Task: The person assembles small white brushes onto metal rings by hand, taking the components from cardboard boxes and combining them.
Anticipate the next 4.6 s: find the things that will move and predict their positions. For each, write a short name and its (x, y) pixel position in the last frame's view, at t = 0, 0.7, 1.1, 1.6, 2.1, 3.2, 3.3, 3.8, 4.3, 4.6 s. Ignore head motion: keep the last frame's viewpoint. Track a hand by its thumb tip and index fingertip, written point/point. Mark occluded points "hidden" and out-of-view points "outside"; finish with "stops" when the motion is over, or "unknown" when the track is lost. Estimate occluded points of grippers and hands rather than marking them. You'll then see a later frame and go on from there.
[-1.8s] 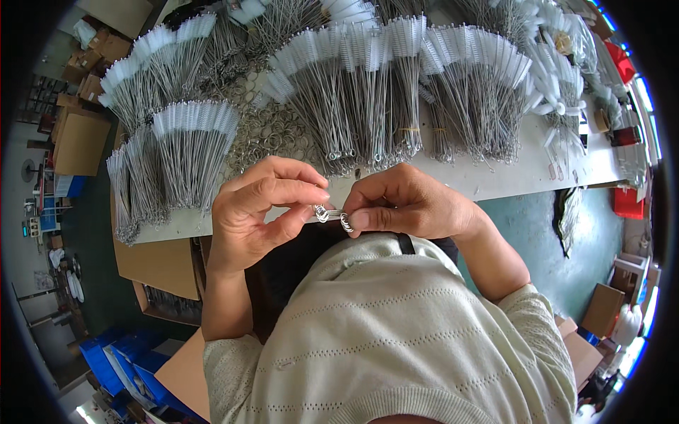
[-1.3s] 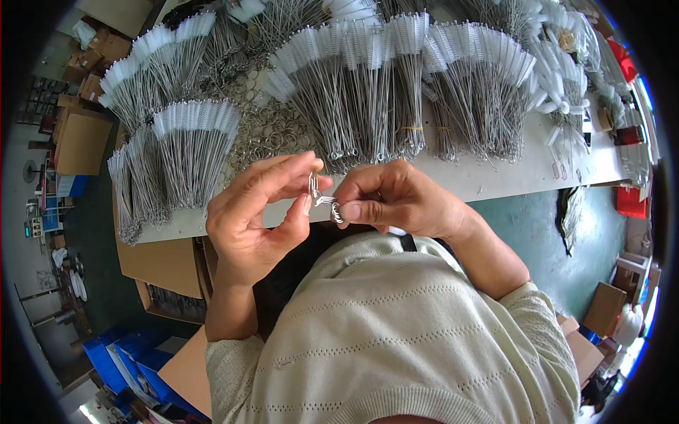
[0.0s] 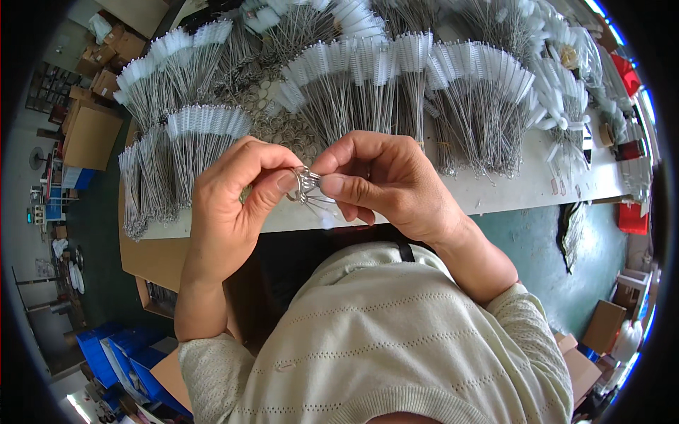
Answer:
bunch of white brushes on a metal ring: (320, 197) (262, 195) (160, 268) (242, 283) (252, 240) hidden hidden hidden hidden hidden
bunch of white wire brushes: hidden hidden hidden hidden hidden hidden hidden hidden outside (431, 1)
small white wire brushes: hidden hidden hidden hidden hidden (220, 14) (229, 26) (232, 33) stops
left hand: (293, 169)/(292, 153) (204, 148)/(235, 138) (101, 251)/(112, 241) (265, 256)/(264, 253) (226, 271)/(225, 271) (226, 25)/(221, 34) (238, 42)/(231, 48) (231, 48)/(228, 55) stops
right hand: (326, 180)/(321, 179) (273, 184)/(276, 171) (325, 211)/(326, 210) (328, 218)/(331, 217) (325, 222)/(325, 221) (319, 242)/(315, 240) (309, 230)/(305, 228) (286, 32)/(291, 29) outside (431, 12)/(436, 9)

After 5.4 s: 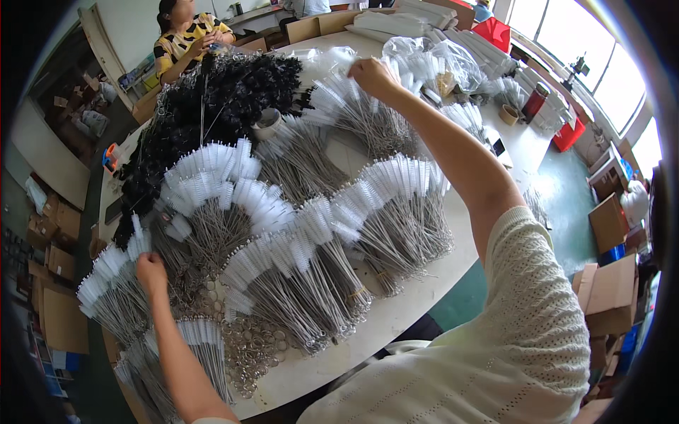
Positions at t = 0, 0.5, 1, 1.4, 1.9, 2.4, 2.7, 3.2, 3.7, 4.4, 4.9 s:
bunch of white wire brushes: (359, 72) (383, 80) (271, 184) (254, 382) (442, 239) (364, 375) (414, 310) (296, 390) (360, 362) (295, 391) (304, 393)
metal ring: hidden hidden hidden hidden hidden hidden hidden (282, 374) (300, 396) (291, 392) (294, 393)
small white wire brushes: (140, 237) (120, 255) hidden hidden hidden hidden hidden hidden hidden hidden hidden
left hand: (153, 252)/(153, 258) (129, 277)/(133, 269) (204, 318)/(219, 308) (250, 357)/(247, 352) (340, 363)/(336, 355) (343, 387)/(341, 385) (278, 358)/(275, 356) (268, 375)/(274, 370) (295, 397)/(288, 386) (292, 398)/(277, 387) (293, 398)/(281, 385)
right hand: (348, 66)/(349, 72) (370, 91)/(374, 87) (251, 195)/(236, 217) (301, 328)/(284, 309) (392, 311)/(394, 310) (362, 384)/(367, 387) (371, 344)/(370, 341) (301, 391)/(297, 390) (323, 404)/(316, 404) (299, 396)/(295, 397) (307, 394)/(310, 393)

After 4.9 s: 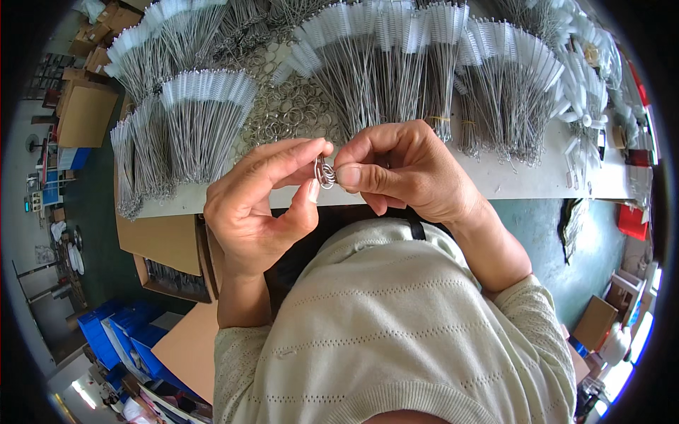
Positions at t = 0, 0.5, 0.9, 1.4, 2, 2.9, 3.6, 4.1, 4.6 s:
bunch of white wire brushes: (333, 177) (324, 169) (416, 172) (407, 175) stops
metal ring: (319, 171) (311, 158) (335, 186) stops
small white wire brushes: hidden hidden hidden (173, 76) (150, 115) (111, 115) (248, 138) (262, 128) (202, 111)
left hand: (312, 178)/(313, 141) (303, 165)/(306, 128) (216, 121)/(206, 124) (177, 104)/(178, 107) (162, 127)/(161, 133) (124, 110)/(123, 107) (266, 150)/(284, 158) (272, 146)/(287, 147) (243, 134)/(262, 137)
right hand: (343, 173)/(341, 181) (332, 172)/(336, 169) (360, 192)/(353, 184) (357, 46)/(370, 42) (519, 42)/(514, 47) (544, 64)/(539, 59) (634, 129)/(627, 120) (576, 127)/(581, 116) unknown

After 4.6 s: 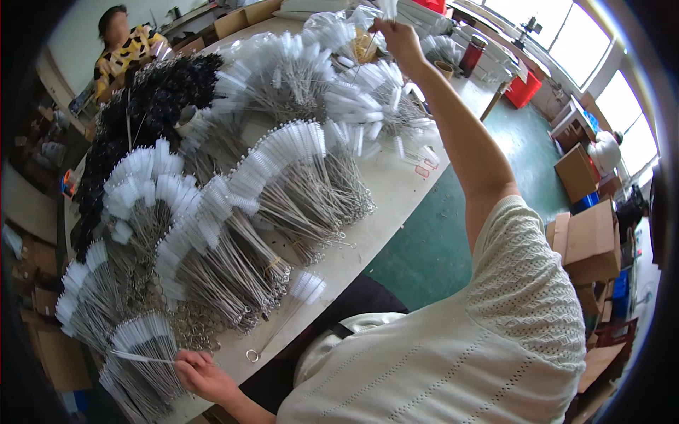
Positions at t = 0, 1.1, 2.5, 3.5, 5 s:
bunch of white wire brushes: (286, 316) (286, 316) (273, 334) (239, 363) (221, 394)
metal ring: (253, 355) (253, 355) (223, 363) (218, 362) (187, 391)
small white wire brushes: (388, 15) (283, 276) hidden hidden hidden
left hand: (176, 360)/(189, 355) (285, 315)/(278, 304) (225, 362)/(214, 354) (216, 365)/(199, 350) (173, 394)/(180, 387)
right hand: (372, 25)/(372, 35) (298, 264)/(298, 266) (265, 358)/(263, 355) (221, 359)/(225, 355) (215, 395)/(210, 386)

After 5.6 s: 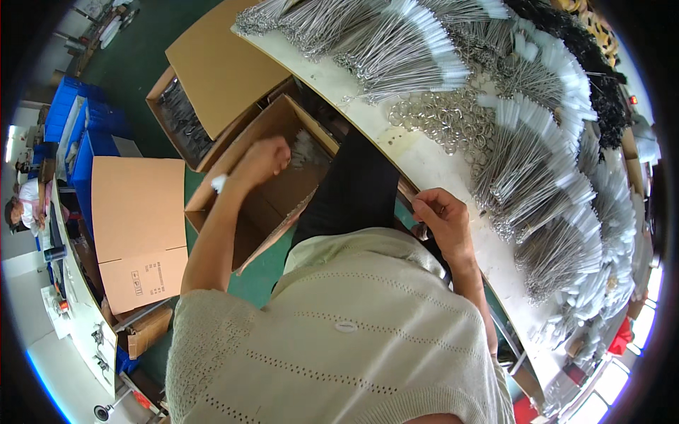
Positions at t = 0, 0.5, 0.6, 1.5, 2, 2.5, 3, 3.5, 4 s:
bunch of white wire brushes: (242, 175) (306, 150) (310, 153) hidden hidden hidden hidden hidden hidden
bunch of white wire brushes: hidden hidden hidden hidden hidden (612, 133) (579, 147) (641, 179) (618, 215)
small white wire brushes: hidden hidden hidden hidden outside (493, 13) (502, 24) (470, 86) (468, 116)
left hand: (280, 156)/(279, 159) (320, 174)/(320, 169) (317, 176)/(316, 176) outside outside (485, 30)/(475, 25) (483, 31)/(480, 28) (468, 111)/(464, 128) (455, 134)/(456, 141)
right hand: (415, 203)/(414, 201) (417, 205)/(415, 204) (418, 205)/(417, 202) (560, 171)/(557, 163) (521, 74)/(524, 76) (613, 128)/(605, 125) (570, 152)/(578, 154) (632, 173)/(631, 169) (615, 210)/(615, 213)

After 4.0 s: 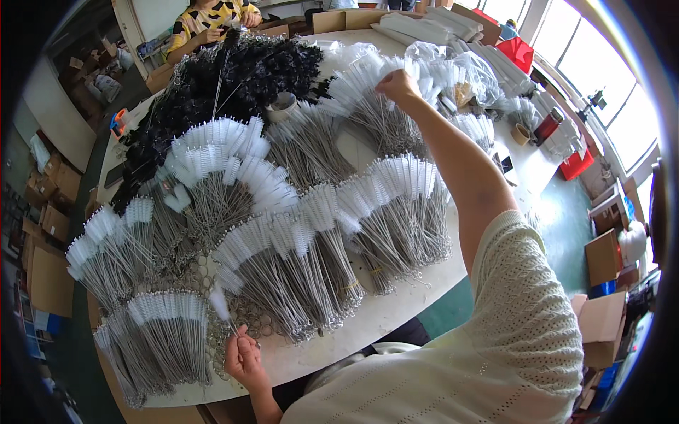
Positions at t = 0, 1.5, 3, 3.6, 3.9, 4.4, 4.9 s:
bunch of white wire brushes: (382, 81) (422, 271) (284, 356) (349, 331) (283, 375) (280, 373) (320, 350)
metal ring: hidden hidden (278, 339) (281, 375) (277, 368) (266, 359) (282, 372)
left hand: (237, 339)/(245, 331) (331, 357)/(325, 346) (265, 348)/(266, 343) (281, 392)/(273, 373) (278, 391)/(257, 378) (264, 381)/(253, 359) (182, 335)/(177, 335)
right hand: (375, 85)/(380, 84) (389, 315)/(390, 313) (288, 369)/(286, 366) (303, 392)/(295, 388) (287, 391)/(284, 388) (286, 387)/(287, 384) (275, 337)/(272, 330)

